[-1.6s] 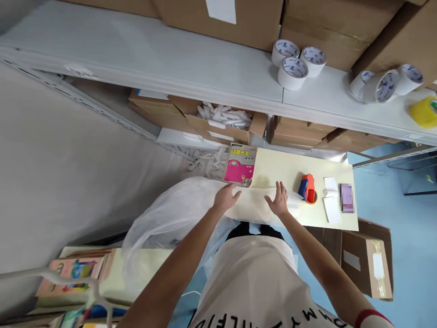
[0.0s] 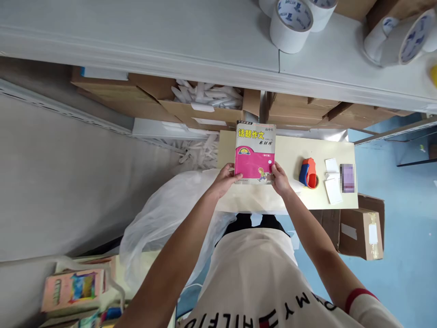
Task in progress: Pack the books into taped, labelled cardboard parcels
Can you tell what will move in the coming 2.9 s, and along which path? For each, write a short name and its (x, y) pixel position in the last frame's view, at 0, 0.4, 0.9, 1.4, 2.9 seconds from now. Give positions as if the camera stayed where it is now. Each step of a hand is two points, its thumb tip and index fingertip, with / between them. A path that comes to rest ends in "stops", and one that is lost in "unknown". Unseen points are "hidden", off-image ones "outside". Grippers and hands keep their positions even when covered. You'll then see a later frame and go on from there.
pink and grey book: (255, 152) (273, 186) (285, 190) (282, 188) (294, 183)
translucent wrapping sheet: (251, 195) (251, 195) (251, 195) (250, 188) (253, 182)
left hand: (243, 175)/(237, 168) (265, 206)/(256, 198) (273, 208)/(270, 203) (271, 206)/(268, 189) (287, 194)/(285, 181)
right hand: (271, 162)/(267, 161) (287, 193)/(285, 191) (295, 195)/(293, 196) (292, 198)/(297, 188) (303, 193)/(305, 179)

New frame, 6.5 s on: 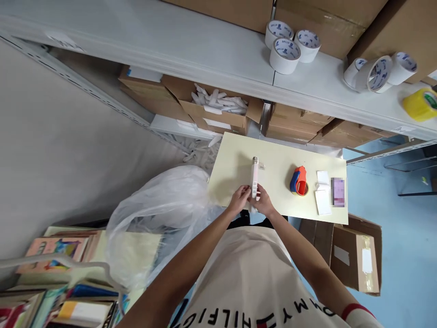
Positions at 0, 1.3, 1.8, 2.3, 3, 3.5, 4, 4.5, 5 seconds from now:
pink and grey book: (255, 179) hidden (235, 156) (235, 156) (239, 161) stops
translucent wrapping sheet: (242, 185) hidden (234, 160) (235, 159) (239, 162) stops

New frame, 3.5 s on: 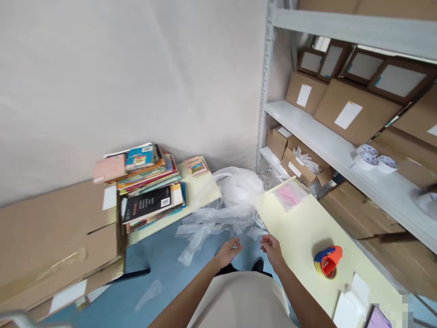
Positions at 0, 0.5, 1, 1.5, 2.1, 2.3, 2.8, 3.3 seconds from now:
brown cardboard box with white label: (51, 232) (51, 232) (51, 232) (51, 232) outside outside outside outside
left hand: (243, 246)/(242, 242) (185, 250)/(185, 246) (154, 258)/(160, 256) (43, 294)/(53, 297) outside/(17, 316) outside outside outside
right hand: (262, 242)/(262, 238) (202, 251)/(206, 246) (165, 249)/(173, 246) (109, 271)/(117, 257) (72, 275)/(80, 267) (58, 268)/(64, 263) (18, 291)/(47, 286) (9, 327)/(38, 316)

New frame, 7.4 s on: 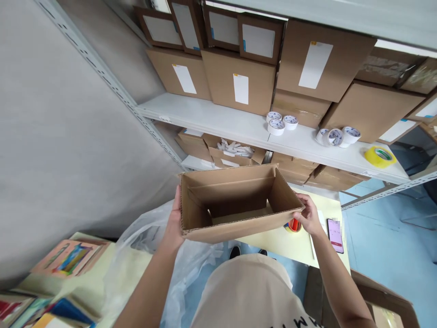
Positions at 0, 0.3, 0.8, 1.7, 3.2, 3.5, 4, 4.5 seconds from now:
brown cardboard box with white label: (237, 202) (237, 201) (234, 206) (240, 203) (243, 208) (242, 214) (237, 219) (241, 217)
left hand: (176, 207)/(188, 183) (200, 209)/(200, 188) (201, 216)/(193, 194) (214, 197)/(201, 184) (218, 209)/(199, 196) (214, 219)/(192, 210) (212, 224)/(193, 210) (253, 228)/(236, 204)
right hand: (294, 214)/(295, 197) (290, 222)/(282, 197) (274, 205)/(280, 185) (271, 188)/(270, 177) (274, 195)/(273, 183) (275, 197)/(272, 186) (271, 205)/(268, 197) (272, 207)/(272, 188)

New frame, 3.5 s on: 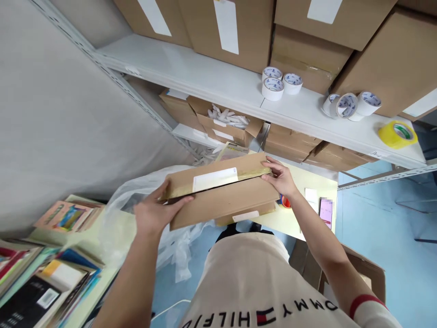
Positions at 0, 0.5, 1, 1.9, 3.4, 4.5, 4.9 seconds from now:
brown cardboard box with white label: (220, 191) (215, 196) (219, 194) (223, 200) (242, 211) stops
orange and blue tape dispenser: (285, 201) (285, 201) (285, 201) (294, 188) (266, 202) (283, 204) (271, 206)
left hand: (191, 194)/(168, 182) (189, 199)/(168, 183) (235, 205)/(218, 179) (239, 213)/(227, 189) (256, 184)/(259, 189) (214, 174)/(208, 177) (203, 183)/(197, 187)
right hand: (260, 176)/(259, 163) (257, 183)/(256, 174) (257, 186)/(260, 165) (292, 194)/(299, 181) (276, 190)/(279, 194) (287, 190)/(293, 193) (275, 195)/(283, 201)

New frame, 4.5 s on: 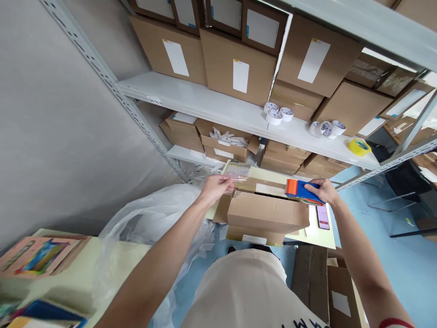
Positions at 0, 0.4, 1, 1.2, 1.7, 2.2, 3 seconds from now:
brown cardboard box with white label: (265, 210) (265, 210) (264, 208) (268, 207) (272, 202) (270, 201) (267, 200)
orange and blue tape dispenser: (303, 191) (292, 197) (290, 198) (289, 199) (305, 195) (312, 203) (319, 211)
left hand: (241, 179)/(235, 183) (228, 190)/(221, 195) (232, 195)/(230, 186) (253, 220)/(238, 184) (251, 226)/(244, 185) (248, 224)/(240, 185) (296, 230)/(298, 204)
right hand: (301, 184)/(303, 189) (291, 191)/(295, 198) (290, 192)/(293, 198) (290, 192)/(293, 196) (305, 194)/(305, 198) (313, 203)/(309, 203) (317, 210)/(320, 213)

